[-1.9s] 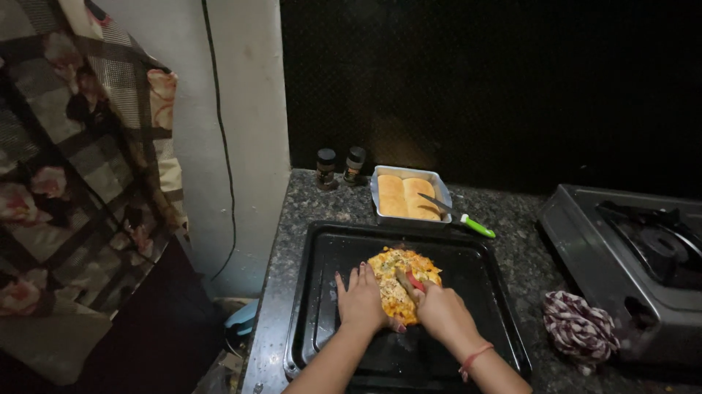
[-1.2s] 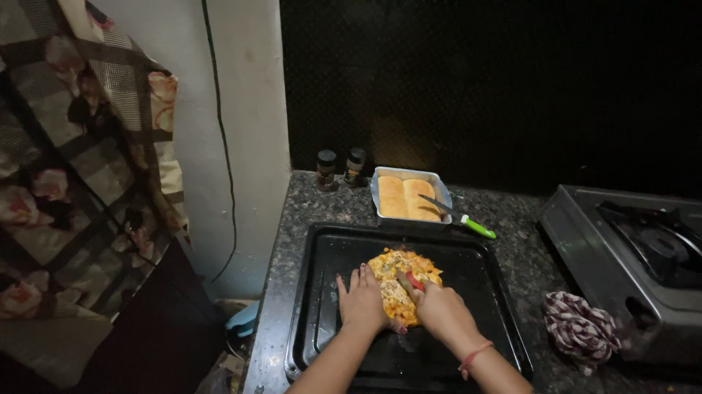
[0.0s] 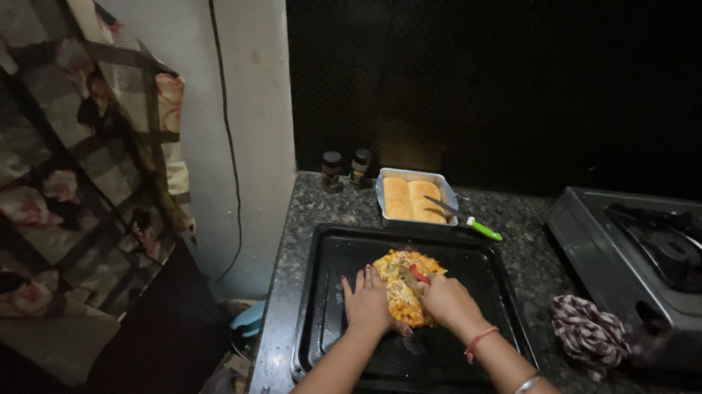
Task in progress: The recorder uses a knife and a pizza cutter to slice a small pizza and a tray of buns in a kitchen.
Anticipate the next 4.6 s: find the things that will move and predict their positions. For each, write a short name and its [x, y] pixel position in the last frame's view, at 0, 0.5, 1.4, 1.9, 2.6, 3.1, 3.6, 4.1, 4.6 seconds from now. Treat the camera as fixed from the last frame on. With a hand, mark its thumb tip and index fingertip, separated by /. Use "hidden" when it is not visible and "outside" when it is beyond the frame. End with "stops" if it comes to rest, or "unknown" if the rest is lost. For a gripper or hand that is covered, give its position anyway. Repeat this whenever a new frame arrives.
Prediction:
red-handled pizza cutter: [414, 277] [414, 279] [408, 270] [405, 264] [404, 259] [400, 255] [401, 256] [396, 251] [393, 248]
right hand: [421, 284]/[428, 289] [423, 285]/[430, 289] [415, 275]/[424, 281] [412, 271]/[420, 276] [411, 266]/[419, 269] [406, 263]/[416, 264] [405, 263]/[416, 266] [401, 257]/[411, 261] [398, 251]/[407, 254]

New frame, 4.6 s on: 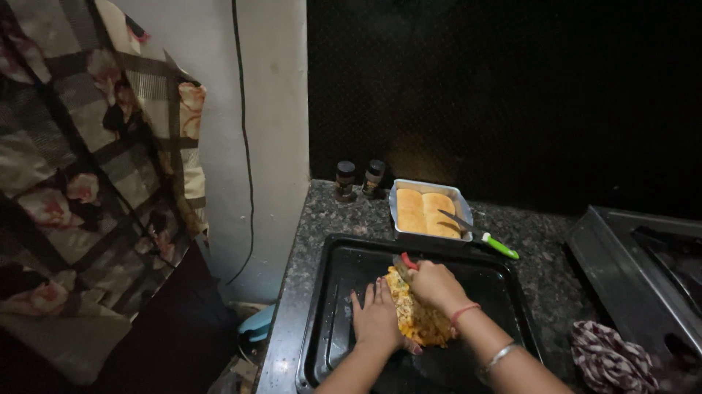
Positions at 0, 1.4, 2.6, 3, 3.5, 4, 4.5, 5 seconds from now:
red-handled pizza cutter: [405, 265] [445, 321] [445, 321] [431, 303] [418, 280] [409, 267] [424, 291] [447, 300]
right hand: [410, 269]/[419, 272] [455, 324]/[461, 329] [454, 326]/[461, 330] [439, 310]/[449, 315] [424, 287]/[437, 290] [414, 274]/[423, 275] [432, 297]/[443, 301] [459, 304]/[464, 309]

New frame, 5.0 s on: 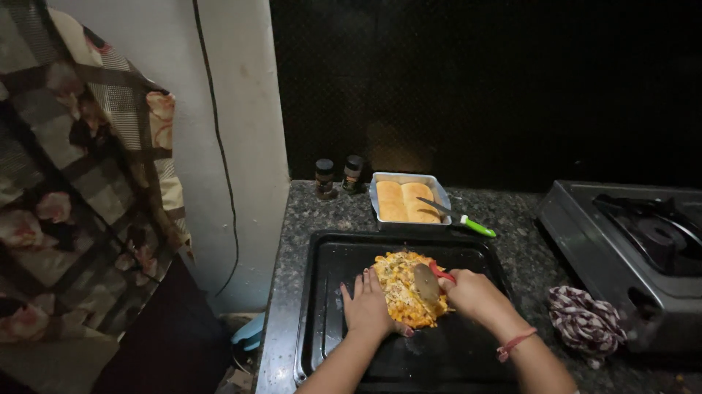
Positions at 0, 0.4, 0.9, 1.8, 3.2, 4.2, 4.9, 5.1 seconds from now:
red-handled pizza cutter: [431, 278] [445, 277] [443, 286] [423, 316] stops
left hand: [411, 339]/[367, 267] [412, 339]/[367, 267] [403, 339]/[368, 266] [394, 332]/[372, 261] [408, 340]/[377, 270] [406, 339]/[377, 269] [400, 327]/[379, 269] [406, 335]/[379, 269]
right hand: [442, 280]/[448, 285] [457, 280]/[467, 287] [459, 295]/[460, 301] [432, 325]/[433, 331] [433, 335]/[440, 348] [431, 338]/[435, 355] [429, 337]/[435, 347] [428, 336]/[435, 346]

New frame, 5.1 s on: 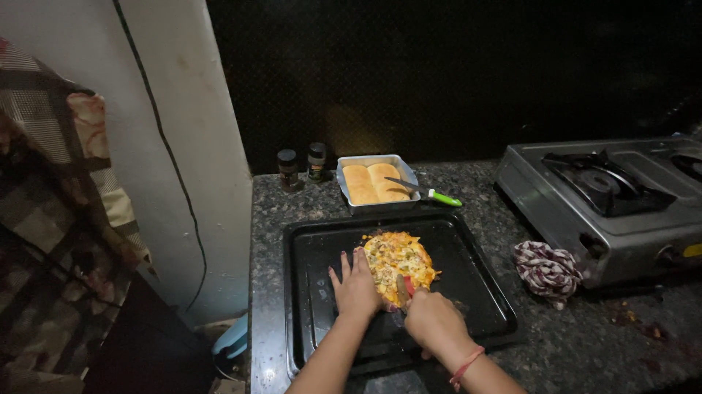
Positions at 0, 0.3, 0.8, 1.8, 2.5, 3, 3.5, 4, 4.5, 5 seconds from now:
red-handled pizza cutter: [406, 289] [406, 289] [405, 290] [405, 284] [407, 281] [407, 275] [403, 267] stops
left hand: [390, 307]/[356, 249] [393, 311]/[356, 249] [392, 307]/[352, 251] [376, 285]/[351, 255] [378, 288]/[357, 248] [386, 300]/[356, 242] [384, 294]/[354, 240] [373, 232]/[375, 228] stops
right hand: [412, 303]/[420, 311] [413, 305]/[419, 314] [410, 304]/[418, 309] [414, 302]/[419, 307] [414, 296]/[420, 302] [411, 291]/[416, 297] [409, 283]/[411, 292] [412, 291]/[414, 294] [403, 274]/[410, 290] [404, 277]/[411, 292]

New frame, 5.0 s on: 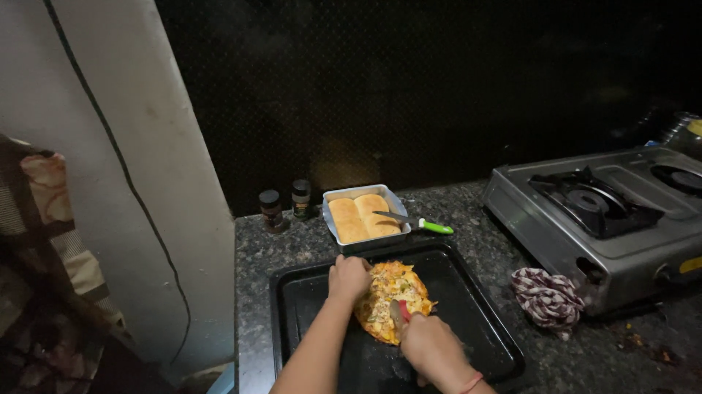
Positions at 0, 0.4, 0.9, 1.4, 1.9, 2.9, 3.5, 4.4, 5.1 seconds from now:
red-handled pizza cutter: [399, 313] [403, 317] [406, 319] [405, 313] [403, 314] [405, 309] [400, 298] [404, 294] [394, 279]
left hand: [365, 271]/[368, 270] [364, 270]/[358, 270] [365, 276]/[350, 272] [354, 272]/[350, 270] [351, 269]/[348, 267] [355, 273]/[351, 273] [356, 272]/[355, 272] [356, 266]/[348, 269] [355, 265]/[350, 268]
right hand: [404, 324]/[413, 339] [412, 329]/[420, 346] [401, 312]/[420, 350] [410, 325]/[417, 336] [408, 326]/[416, 338] [405, 310]/[416, 335] [397, 293]/[416, 327] [412, 302]/[415, 311] [389, 272]/[399, 290]

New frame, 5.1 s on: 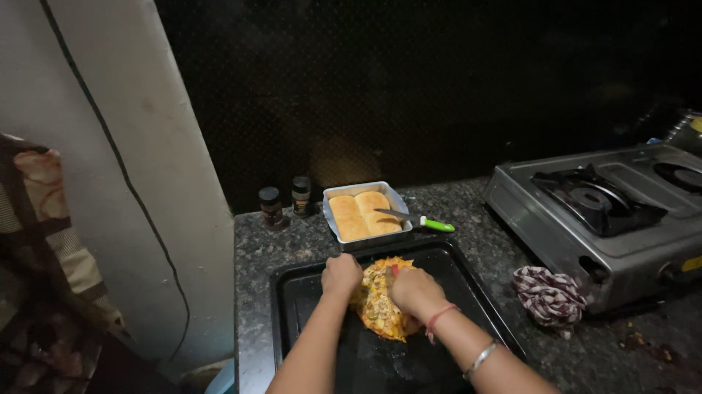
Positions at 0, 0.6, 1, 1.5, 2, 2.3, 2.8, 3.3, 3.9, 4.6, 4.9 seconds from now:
red-handled pizza cutter: [393, 276] [393, 272] [392, 270] [389, 266] [389, 266] [391, 267] [389, 261] [388, 255] [389, 260] [384, 254] [386, 260]
left hand: [354, 262]/[348, 265] [353, 265]/[348, 265] [354, 266]/[348, 264] [354, 265]/[348, 264] [353, 265]/[349, 264] [354, 265]/[350, 263] [357, 265]/[350, 263] [365, 261]/[361, 260] stops
right hand: [388, 269]/[398, 287] [393, 282]/[401, 286] [388, 276]/[402, 280] [384, 266]/[398, 276] [387, 272]/[396, 278] [392, 284]/[401, 278] [385, 261]/[397, 269] [387, 264]/[402, 268] [387, 269]/[399, 270] [389, 263]/[397, 268] [389, 271]/[398, 271]

